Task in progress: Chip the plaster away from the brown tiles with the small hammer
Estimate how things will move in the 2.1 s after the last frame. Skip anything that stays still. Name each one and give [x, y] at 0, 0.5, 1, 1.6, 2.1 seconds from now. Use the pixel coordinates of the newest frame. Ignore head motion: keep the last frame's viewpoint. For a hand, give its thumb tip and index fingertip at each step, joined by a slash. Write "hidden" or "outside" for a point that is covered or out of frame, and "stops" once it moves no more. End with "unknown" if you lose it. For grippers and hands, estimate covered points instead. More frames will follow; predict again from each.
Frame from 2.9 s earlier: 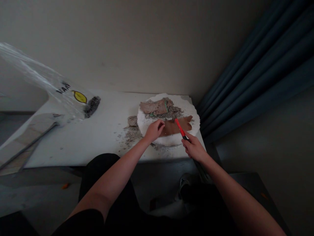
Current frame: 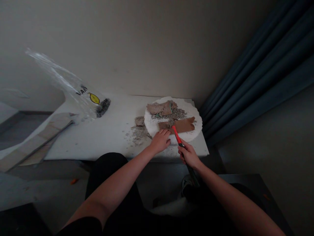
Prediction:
small hammer with red and black handle: [181, 145] [182, 133] [182, 124] [182, 126] [181, 128]
left hand: [169, 141]/[171, 135] [174, 161]/[177, 157] [165, 176]/[167, 167] [165, 176]/[166, 167] [166, 186]/[167, 180]

